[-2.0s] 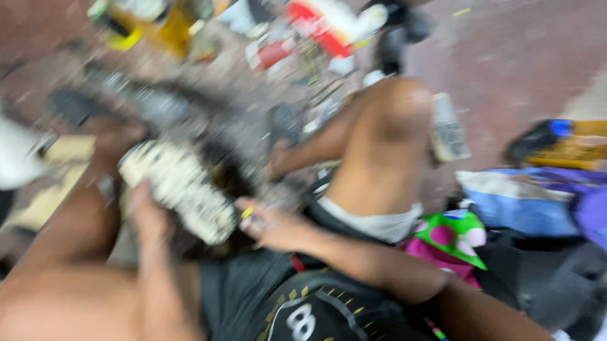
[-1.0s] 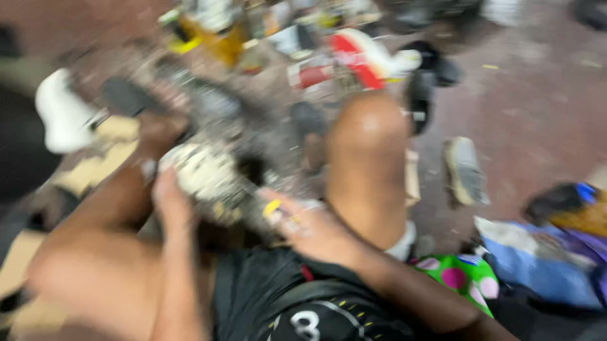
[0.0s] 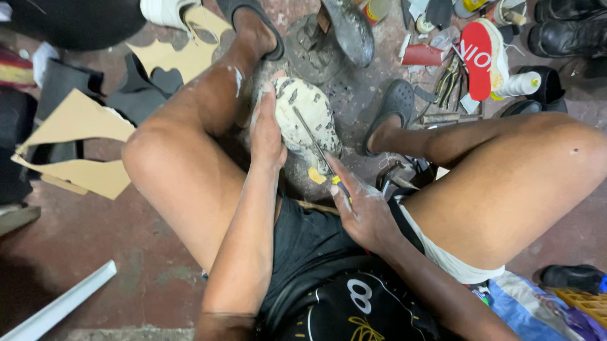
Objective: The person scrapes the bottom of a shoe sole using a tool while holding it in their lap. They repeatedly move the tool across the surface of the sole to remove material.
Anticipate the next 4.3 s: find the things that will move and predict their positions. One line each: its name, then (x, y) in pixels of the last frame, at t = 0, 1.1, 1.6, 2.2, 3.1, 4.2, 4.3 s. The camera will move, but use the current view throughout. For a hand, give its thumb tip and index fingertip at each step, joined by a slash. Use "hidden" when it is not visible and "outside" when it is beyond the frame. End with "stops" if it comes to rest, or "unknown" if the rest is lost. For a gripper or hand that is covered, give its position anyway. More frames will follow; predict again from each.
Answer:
sneaker with worn cream sole: (305, 120) (298, 121) (296, 120) (298, 125) (293, 122) (297, 128) (301, 130)
screwdriver with yellow and black handle: (334, 176) (320, 156) (322, 162) (320, 168) (324, 170) (330, 174) (331, 174)
left hand: (267, 84)/(286, 71) (259, 94)/(276, 89) (262, 95)/(284, 86) (263, 102)/(279, 96) (268, 100)/(277, 93) (261, 103)/(280, 98) (263, 103)/(281, 97)
right hand: (335, 190)/(331, 155) (322, 171)/(316, 138) (325, 175)/(320, 140) (321, 178)/(316, 144) (326, 183)/(320, 150) (330, 186)/(325, 151) (330, 184)/(326, 148)

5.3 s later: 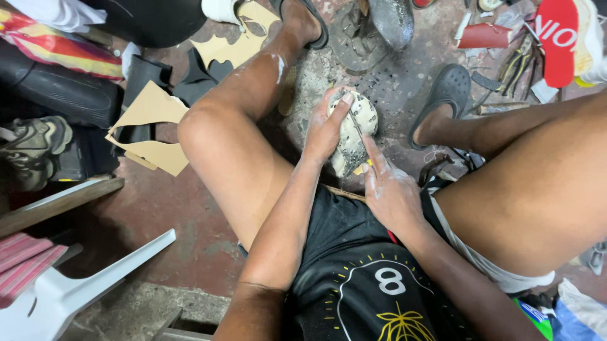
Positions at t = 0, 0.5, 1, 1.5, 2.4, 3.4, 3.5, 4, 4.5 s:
sneaker with worn cream sole: (351, 128) (347, 116) (355, 119) (347, 115) (348, 110) (345, 112) (346, 112) (345, 108) (352, 109)
screwdriver with yellow and black handle: (368, 159) (368, 165) (366, 158) (394, 168) (382, 179) (374, 177) (375, 173) (380, 175) (384, 175)
left hand: (347, 100)/(349, 94) (312, 89)/(344, 85) (352, 101)/(344, 101) (366, 120)/(361, 96) (370, 111)/(354, 88) (365, 107)/(346, 89) (368, 108)/(347, 90) (366, 101)/(351, 81) (368, 114)/(358, 91)
right hand: (367, 170)/(369, 133) (368, 175)/(365, 143) (367, 172)/(369, 136) (390, 181)/(387, 151) (376, 187)/(372, 157) (368, 181)/(365, 152) (368, 176)/(365, 147) (375, 181)/(372, 149) (375, 179)/(373, 149)

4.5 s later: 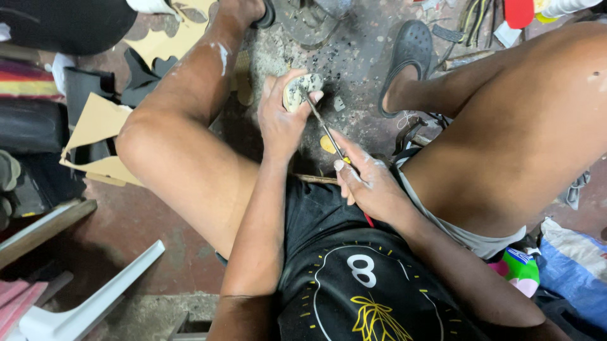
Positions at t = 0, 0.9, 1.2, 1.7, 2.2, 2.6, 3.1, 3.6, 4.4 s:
sneaker with worn cream sole: (300, 93) (288, 111) (289, 114) (290, 123) (290, 129) (290, 130) (289, 112) (298, 123) (297, 111)
left hand: (318, 95)/(301, 72) (239, 67)/(276, 75) (244, 70)/(280, 82) (286, 91)/(289, 93) (298, 105)/(292, 100) (302, 108)/(295, 104) (268, 75)/(296, 98) (295, 88)/(307, 108) (265, 77)/(295, 101)

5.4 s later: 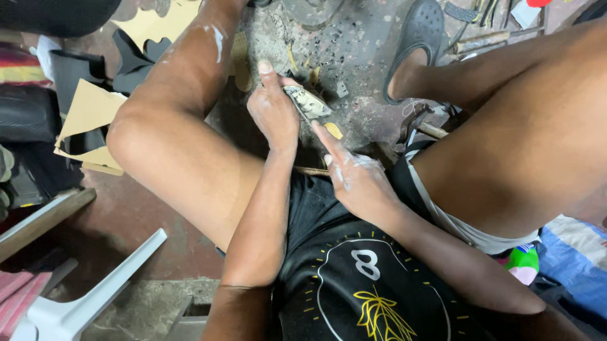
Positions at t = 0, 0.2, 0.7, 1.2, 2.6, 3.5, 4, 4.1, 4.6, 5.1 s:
sneaker with worn cream sole: (306, 102) (311, 102) (306, 100) (306, 101) (295, 129) (280, 107) (299, 113) (299, 111) (303, 101) (305, 102)
screwdriver with yellow and black handle: (327, 150) (324, 151) (333, 153) (336, 154) (327, 121) (344, 174) (349, 161) (352, 166) (350, 154) (341, 153)
left hand: (263, 69)/(295, 91) (263, 70)/(287, 92) (255, 66)/(287, 86) (260, 68)/(290, 89) (272, 84)/(275, 62) (237, 66)/(257, 65) (273, 68)/(285, 66) (267, 64)/(282, 65) (267, 59)/(280, 60) (267, 65)/(276, 64)
right hand: (330, 163)/(318, 120) (325, 159)/(318, 115) (334, 164)/(323, 122) (335, 160)/(321, 117) (305, 135)/(315, 124) (347, 177)/(335, 147) (353, 158)/(339, 131) (356, 164)/(342, 137) (347, 158)/(340, 123) (343, 159)/(333, 125)

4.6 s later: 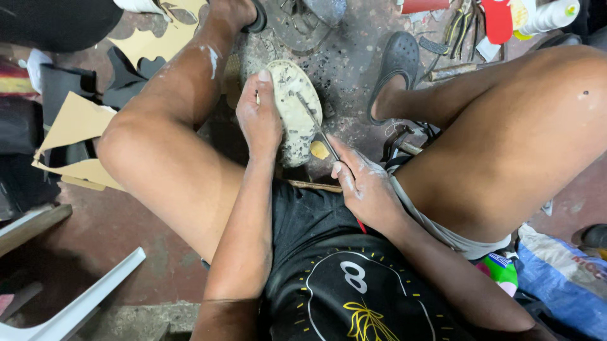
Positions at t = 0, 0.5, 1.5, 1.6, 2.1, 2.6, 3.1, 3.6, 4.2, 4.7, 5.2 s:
sneaker with worn cream sole: (295, 112) (296, 114) (290, 106) (291, 104) (299, 93) (291, 100) (292, 98) (290, 107) (298, 113) (291, 110) (290, 98)
screwdriver with yellow and black handle: (339, 161) (331, 160) (327, 159) (327, 158) (326, 152) (330, 161) (327, 159) (328, 149) (329, 157) (334, 163) (322, 157)
left hand: (262, 72)/(273, 75) (262, 77)/(270, 78) (252, 79)/(265, 77) (250, 80)/(265, 77) (265, 81)/(277, 86) (249, 79)/(268, 80) (260, 83)/(270, 89) (246, 80)/(265, 80) (258, 83)/(270, 87) (249, 82)/(267, 82) (257, 88)/(267, 93)
right hand: (336, 164)/(330, 132) (332, 166)/(323, 133) (327, 164)/(317, 133) (324, 163)/(316, 130) (327, 160)/(317, 127) (332, 166)/(322, 135) (325, 167)/(317, 134) (326, 159)/(317, 125) (325, 158)/(318, 125) (332, 166)/(325, 129) (322, 165)/(312, 132)

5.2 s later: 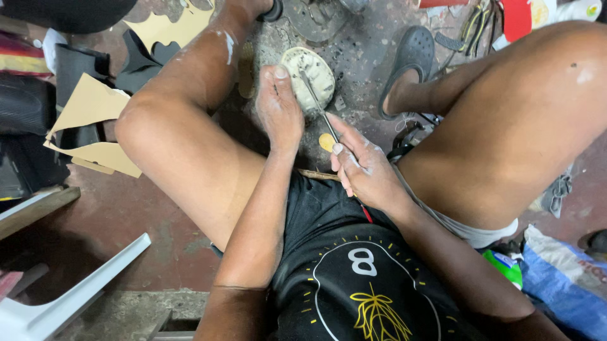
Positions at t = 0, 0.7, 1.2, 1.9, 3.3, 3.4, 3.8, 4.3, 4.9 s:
sneaker with worn cream sole: (308, 83) (312, 86) (309, 102) (302, 109) (302, 109) (301, 107) (295, 104) (302, 104) (351, 133)
screwdriver with yellow and black handle: (338, 144) (339, 139) (339, 137) (353, 156) (341, 154) (336, 150) (361, 139) (350, 149) (380, 160)
left hand: (277, 71)/(285, 78) (275, 69)/(286, 76) (275, 67)/(286, 70) (273, 59)/(283, 61) (266, 66)/(275, 65) (263, 65)/(274, 65) (243, 59)/(270, 65) (257, 53)/(281, 48) (291, 69)/(292, 77)
right hand: (338, 152)/(329, 119) (338, 148)/(332, 112) (338, 145)/(332, 110) (346, 157)/(340, 124) (334, 153)/(328, 118) (333, 151)/(329, 116) (341, 142)/(352, 121) (328, 151)/(333, 142) (376, 125)/(365, 141)

